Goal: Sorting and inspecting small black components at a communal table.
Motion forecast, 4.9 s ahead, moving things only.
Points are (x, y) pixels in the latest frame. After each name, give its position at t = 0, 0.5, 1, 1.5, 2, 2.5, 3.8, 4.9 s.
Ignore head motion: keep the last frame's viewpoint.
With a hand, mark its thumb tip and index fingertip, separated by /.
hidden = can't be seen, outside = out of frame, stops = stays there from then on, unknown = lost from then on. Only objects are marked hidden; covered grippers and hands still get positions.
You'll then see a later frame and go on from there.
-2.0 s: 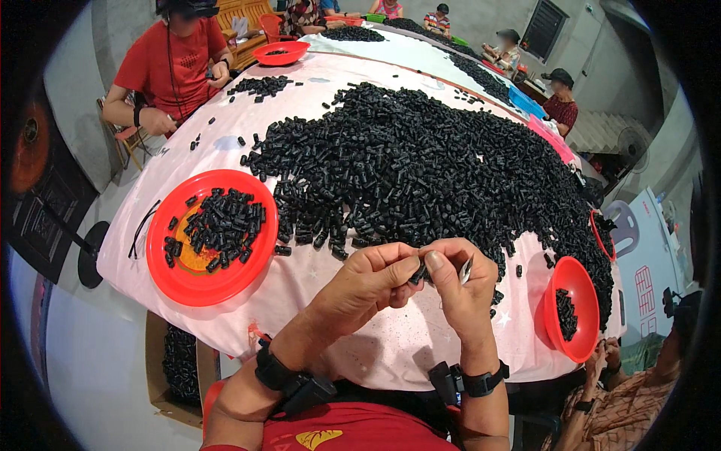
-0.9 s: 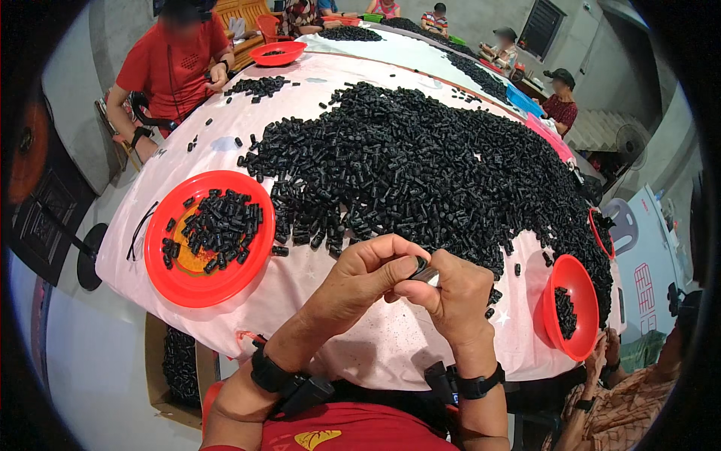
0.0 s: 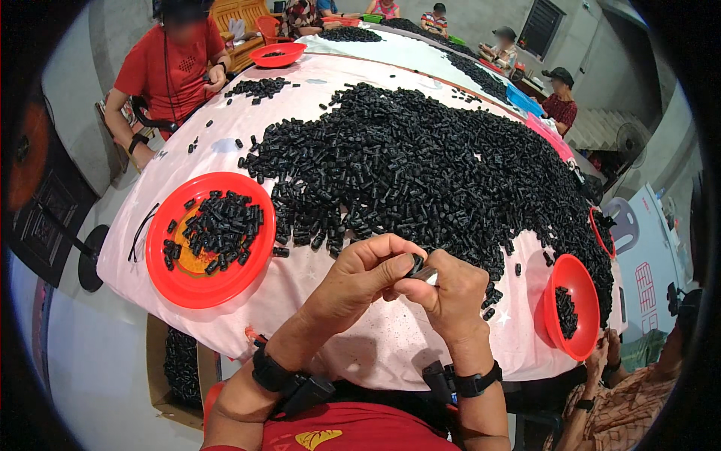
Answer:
small metal trimming blade: (426, 275) (459, 263) (457, 255) (449, 233) (438, 270) (434, 277) (465, 276) (463, 274)
small black cylindrical component: hidden hidden hidden (340, 253) (392, 257) (411, 274) (424, 262) (421, 268)
left hand: (408, 258)/(421, 260) (412, 252)/(427, 254) (196, 199)/(217, 188) (339, 258)/(343, 248) (387, 249)/(405, 241) (401, 269)/(421, 259) (406, 258)/(416, 258) (413, 264)/(423, 267)
right hand: (387, 289)/(430, 278) (438, 243)/(433, 259) (434, 238)/(437, 255) (445, 239)/(442, 249) (409, 268)/(426, 269) (388, 299)/(424, 278) (422, 270)/(428, 249) (421, 272)/(434, 268)

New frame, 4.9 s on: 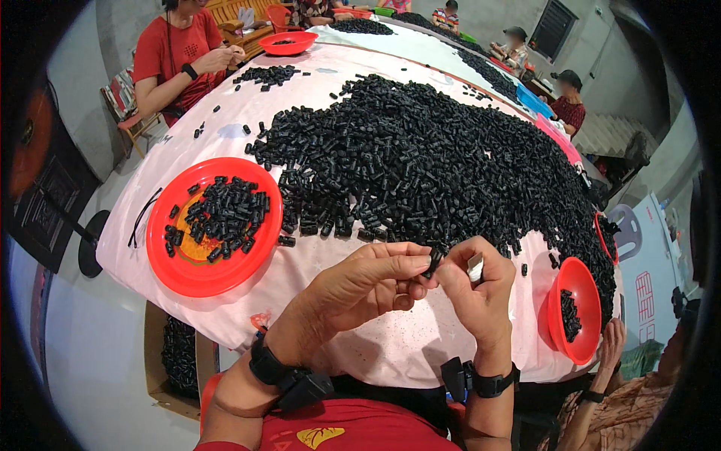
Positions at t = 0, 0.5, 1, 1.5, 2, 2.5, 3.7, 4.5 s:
small metal trimming blade: (474, 271) (452, 269) (450, 270) (448, 269) (448, 271) (468, 275) (450, 269) (447, 268)
right hand: (432, 267)/(445, 263) (411, 289)/(446, 271) (409, 286)/(448, 275) (407, 285)/(449, 274) (407, 285)/(446, 276) (425, 271)/(444, 246) (408, 281)/(440, 265) (405, 284)/(444, 271)

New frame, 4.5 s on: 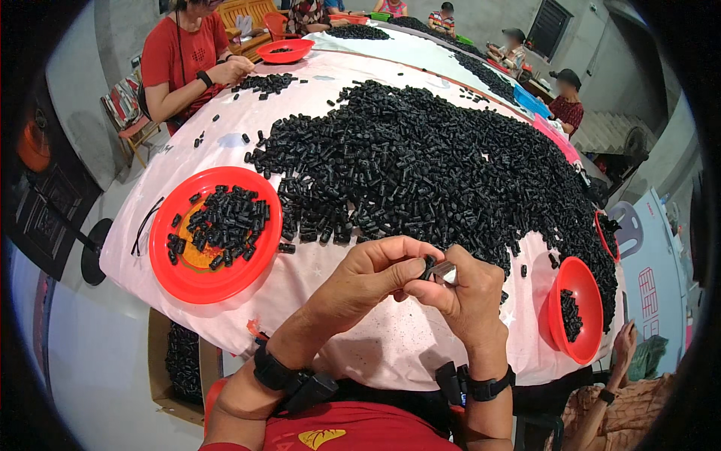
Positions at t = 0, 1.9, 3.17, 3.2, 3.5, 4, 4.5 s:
small metal trimming blade: (444, 272) (442, 273) (465, 271) (468, 272) (470, 275) (441, 272) (439, 275)
left hand: (421, 263)/(436, 257) (419, 266)/(435, 261) (409, 257)/(422, 245) (409, 256)/(422, 245) (408, 257)/(423, 247) (420, 258)/(434, 253) (420, 261)/(435, 254)
right hand: (403, 288)/(442, 275) (401, 288)/(441, 276) (426, 262)/(431, 249) (429, 262)/(432, 249) (426, 261)/(433, 253) (397, 289)/(437, 276) (396, 290)/(435, 278)

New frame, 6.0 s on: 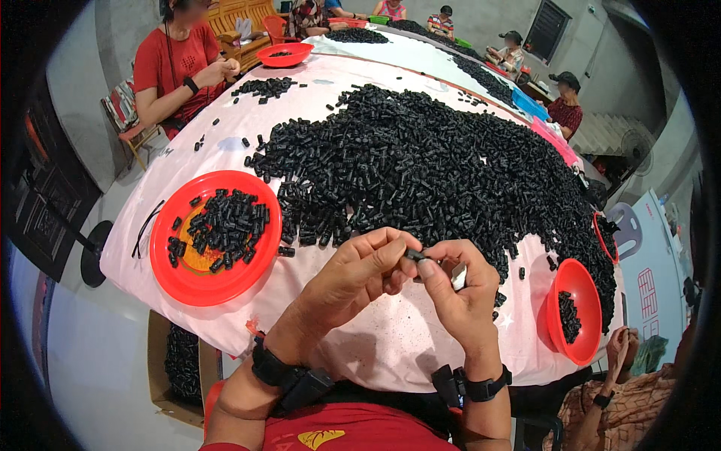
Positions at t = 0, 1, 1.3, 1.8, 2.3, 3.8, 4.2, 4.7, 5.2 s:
small metal trimming blade: (458, 277) (440, 272) (440, 273) (437, 275) (435, 276) (428, 280) (460, 277) (463, 273) (426, 268)
small black cylindrical component: (416, 256) (422, 269) (423, 268) (422, 270) (422, 270) (417, 268) (415, 273) (419, 276) hidden
left hand: (405, 251)/(415, 246) (417, 263)/(434, 260) (418, 262)/(436, 256) (414, 268)/(431, 258) (414, 271)/(430, 262) (412, 269)/(426, 261) (411, 267)/(426, 250) (415, 268)/(429, 254) (218, 193)/(233, 184)
right hand: (423, 264)/(429, 254) (398, 289)/(438, 275) (399, 288)/(439, 274) (397, 292)/(438, 278) (397, 292)/(435, 280) (390, 294)/(428, 276) (419, 268)/(424, 253) (428, 261)/(423, 257) (419, 281)/(436, 277)

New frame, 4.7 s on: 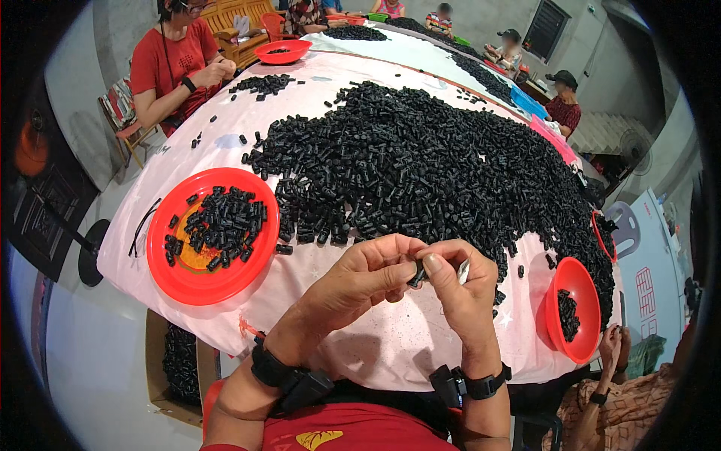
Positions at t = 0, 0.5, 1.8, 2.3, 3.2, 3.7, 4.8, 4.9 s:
small metal trimming blade: (463, 272) (425, 266) (459, 268) (471, 267) (438, 273) (437, 274) (460, 278) (462, 275)
small black cylindrical component: hidden (420, 274) (418, 265) (422, 269) (424, 270) (424, 268) (413, 267) (414, 257)
left hand: (414, 266)/(429, 252) (216, 190)/(231, 182) (404, 257)/(415, 259) (411, 264)/(423, 266) (413, 263)/(428, 263) (412, 263)/(428, 262) (404, 256)/(415, 255) (403, 249)/(416, 246)
right hand: (427, 259)/(422, 255) (418, 279)/(435, 275) (418, 273)/(421, 250) (439, 257)/(432, 254) (398, 292)/(435, 277) (400, 290)/(439, 280) (426, 269)/(428, 256) (425, 267)/(429, 254)

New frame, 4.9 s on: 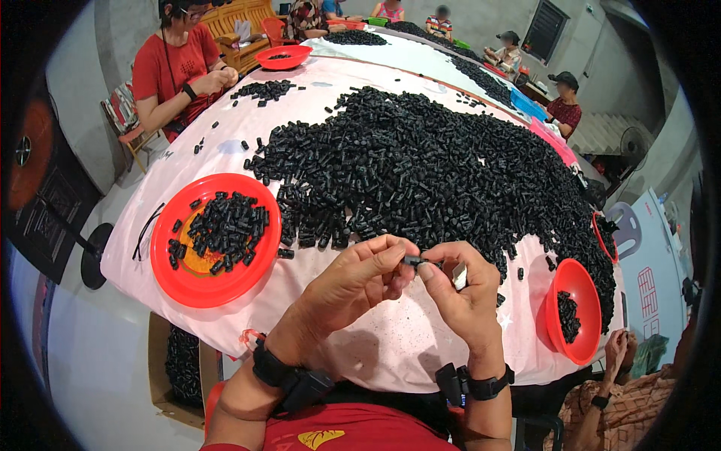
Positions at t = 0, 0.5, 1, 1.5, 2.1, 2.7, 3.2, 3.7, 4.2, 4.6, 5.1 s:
small metal trimming blade: (460, 277) (444, 280) (437, 273) (435, 275) (430, 277) (430, 278) (433, 276) (433, 276) (429, 277) (450, 284) (462, 278)
left hand: (401, 252)/(414, 249) (402, 256)/(418, 250) (407, 265)/(425, 261) (409, 268)/(425, 263) (412, 265)/(427, 264) (412, 266)/(426, 265) (413, 265)/(428, 265) (413, 264)/(426, 265) (411, 264)/(424, 266) (400, 265)/(416, 268) (403, 259)/(419, 248)
right hand: (423, 270)/(428, 258) (407, 275)/(427, 271) (397, 289)/(435, 278) (395, 291)/(435, 281) (393, 292)/(434, 284) (394, 295)/(433, 283) (396, 293)/(436, 283) (395, 290)/(434, 283) (393, 292)/(431, 281) (418, 280)/(416, 252) (423, 267)/(430, 259)

